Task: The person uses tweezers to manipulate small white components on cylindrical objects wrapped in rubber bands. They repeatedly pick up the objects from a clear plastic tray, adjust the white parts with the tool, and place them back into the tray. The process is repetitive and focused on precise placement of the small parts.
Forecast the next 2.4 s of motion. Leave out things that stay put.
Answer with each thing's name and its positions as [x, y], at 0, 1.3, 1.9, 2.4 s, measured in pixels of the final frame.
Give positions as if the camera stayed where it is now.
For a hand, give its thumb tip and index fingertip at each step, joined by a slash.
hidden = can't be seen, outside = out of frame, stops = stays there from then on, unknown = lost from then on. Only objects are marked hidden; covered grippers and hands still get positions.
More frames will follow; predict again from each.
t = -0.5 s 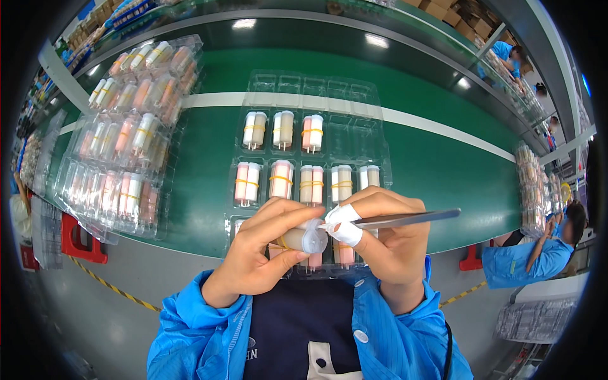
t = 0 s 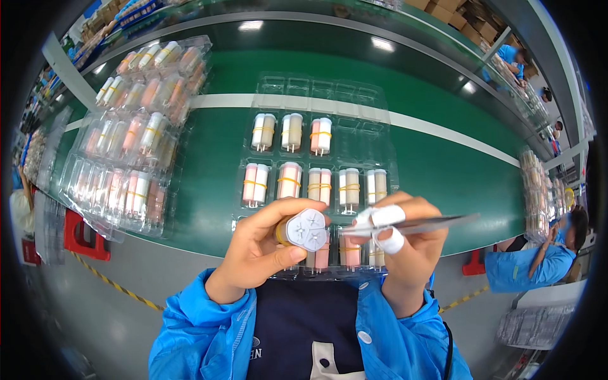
metal tweezers: [409, 225] [387, 234] stops
left hand: [307, 255]/[317, 204] [310, 242]/[316, 205] [307, 245]/[317, 205] [305, 244]/[317, 205]
right hand: [373, 236]/[377, 217] [349, 235]/[350, 215] stops

